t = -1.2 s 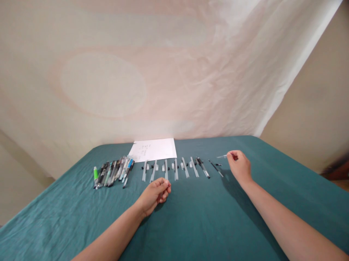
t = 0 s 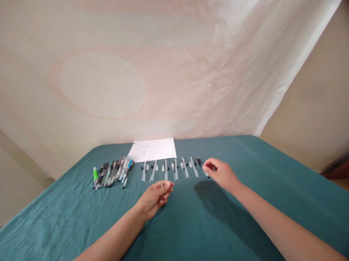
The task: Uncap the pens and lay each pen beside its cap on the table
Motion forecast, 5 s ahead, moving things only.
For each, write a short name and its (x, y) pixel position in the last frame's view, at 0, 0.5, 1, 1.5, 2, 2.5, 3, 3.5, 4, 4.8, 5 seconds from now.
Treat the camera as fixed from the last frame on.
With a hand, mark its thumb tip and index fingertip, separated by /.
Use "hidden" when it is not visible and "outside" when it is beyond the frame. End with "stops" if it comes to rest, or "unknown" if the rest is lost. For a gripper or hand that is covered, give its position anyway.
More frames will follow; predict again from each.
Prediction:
short frosted pen tube: hidden hidden (172, 199) (180, 193) (206, 161) (206, 164) (205, 163) (206, 161) stops
left hand: (172, 184)/(173, 187) (178, 190)/(181, 194) (174, 190)/(176, 189) (174, 188)/(174, 188) (173, 188)/(174, 189) (174, 192)/(175, 191) (174, 192)/(175, 191) (174, 192)/(175, 191) (174, 193)/(174, 192) (115, 168)/(113, 168) (115, 167)/(112, 166)
right hand: (206, 170)/(205, 171) (188, 188)/(188, 189) (216, 163)/(218, 165) (190, 204)/(186, 195) (208, 166)/(206, 165) (212, 167)/(212, 166) (213, 165)/(213, 166) (208, 164)/(211, 166) (210, 161)/(214, 163) (217, 159)/(219, 165) (216, 159)/(218, 166)

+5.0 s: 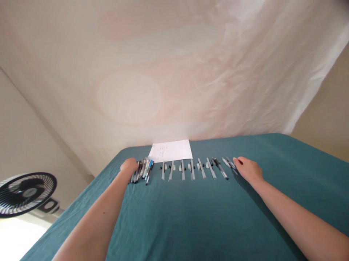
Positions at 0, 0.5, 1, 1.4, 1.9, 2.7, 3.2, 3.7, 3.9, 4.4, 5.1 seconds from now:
clear pen with black end: hidden hidden (158, 174) (197, 181) (211, 200) (198, 194) (192, 196) (196, 199) (196, 199) (196, 196) (186, 185)
clear pen cap: hidden hidden hidden hidden hidden (201, 195) (235, 162) stops
left hand: (139, 165)/(136, 165) (140, 165)/(137, 164) (159, 164)/(157, 170) (197, 189)/(196, 180) (195, 202)/(194, 208) (192, 194)/(192, 201) (193, 199)/(196, 201) (195, 201)/(199, 200) (193, 199)/(195, 201) (191, 193)/(190, 201) (186, 184)/(190, 183)
right hand: (235, 159)/(237, 166) (235, 159)/(238, 167) (226, 155)/(228, 162) (202, 188)/(204, 193) (202, 204)/(202, 209) (204, 197)/(205, 201) (239, 162)/(243, 165) (199, 202)/(201, 212) (200, 199)/(203, 211) (202, 195)/(208, 206) (201, 189)/(205, 202)

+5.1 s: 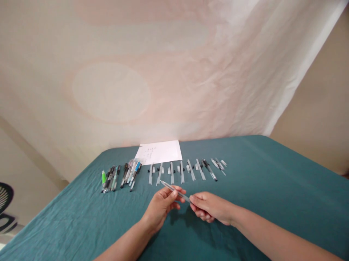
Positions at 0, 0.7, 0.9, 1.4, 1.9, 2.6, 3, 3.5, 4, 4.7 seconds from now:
clear pen with black end: (176, 191) (175, 191) (175, 191) (175, 192) (175, 190) (175, 191) (174, 191) (175, 191) (149, 177) (179, 197)
left hand: (176, 191)/(180, 189) (176, 190)/(178, 190) (176, 191)/(178, 190) (176, 190)/(178, 190) (176, 190)/(178, 189) (176, 190)/(178, 189) (176, 190)/(178, 189) (175, 190)/(178, 189) (152, 177)/(154, 176) (181, 195)/(183, 200)
right hand: (191, 196)/(196, 209) (189, 205)/(192, 211) (190, 199)/(190, 208) (190, 204)/(192, 206) (189, 198)/(190, 207) (189, 201)/(191, 203) (190, 198)/(190, 206) (189, 203)/(193, 202) (191, 198)/(193, 203) (188, 205)/(190, 214)

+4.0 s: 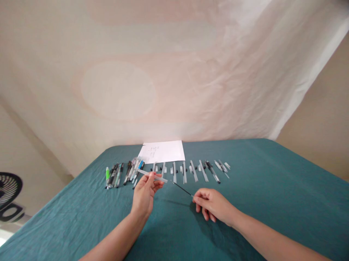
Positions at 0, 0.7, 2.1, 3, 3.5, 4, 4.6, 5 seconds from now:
clear pen with black end: (152, 175) (181, 197) (233, 170) stops
left hand: (156, 175)/(157, 175) (184, 195)/(185, 200) (190, 208)/(191, 211) stops
right hand: (194, 199)/(195, 204) (190, 205)/(192, 215) (239, 167)/(239, 169) (238, 167)/(236, 168) (239, 166)/(235, 165) (236, 165)/(233, 165) (237, 165)/(233, 164) (241, 160)/(243, 169)

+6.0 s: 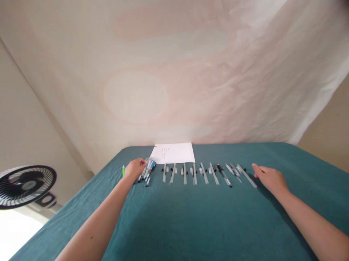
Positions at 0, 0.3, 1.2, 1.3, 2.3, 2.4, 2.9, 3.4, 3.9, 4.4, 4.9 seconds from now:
clear gel pen with label: hidden hidden (202, 203) (202, 204) (203, 200) stops
clear pen cap: hidden hidden hidden hidden hidden hidden hidden hidden (187, 189) (182, 194) (178, 192)
left hand: (146, 165)/(145, 165) (145, 167)/(142, 169) (202, 207)/(203, 208) (199, 206)/(200, 206) (189, 197)/(189, 200) (188, 196)/(189, 202) (187, 192)/(190, 190) (188, 191)/(189, 194) (188, 192)/(191, 190) (191, 197)/(193, 189) (188, 193)/(192, 195)
right hand: (254, 166)/(258, 177) (254, 166)/(257, 177) (210, 200)/(209, 205) (208, 206)/(208, 213) (209, 201)/(212, 211) (209, 202)/(212, 211) (209, 196)/(210, 208) stops

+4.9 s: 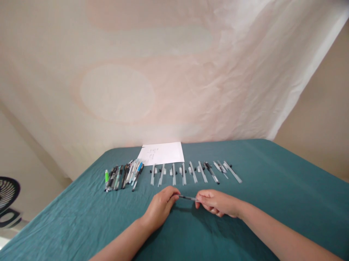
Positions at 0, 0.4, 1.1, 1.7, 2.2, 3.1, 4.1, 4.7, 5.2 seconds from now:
clear gel pen with label: (193, 199) (195, 197) (204, 194) (201, 200) (200, 202) (200, 189) (198, 191) (196, 197) (192, 199)
black ink refill: hidden (178, 190) (186, 189) (185, 195) (187, 198) (188, 199) (188, 199) (189, 203) (187, 204)
clear pen cap: (166, 195) (163, 193) (159, 190) (168, 197) (165, 195) (167, 195) (168, 198) (168, 198) (171, 203)
left hand: (176, 196)/(180, 197) (172, 189)/(175, 189) (168, 186)/(171, 185) (176, 196)/(179, 197) (172, 193)/(175, 194) (173, 193)/(176, 194) (176, 197)/(177, 197) (176, 198)/(178, 198) (179, 202)/(181, 202)
right hand: (197, 197)/(198, 207) (199, 196)/(198, 204) (200, 195)/(200, 201) (198, 198)/(193, 199) (202, 197)/(201, 201) (201, 193)/(200, 191) (201, 195)/(197, 190) (203, 201)/(201, 200) (196, 207)/(194, 204)

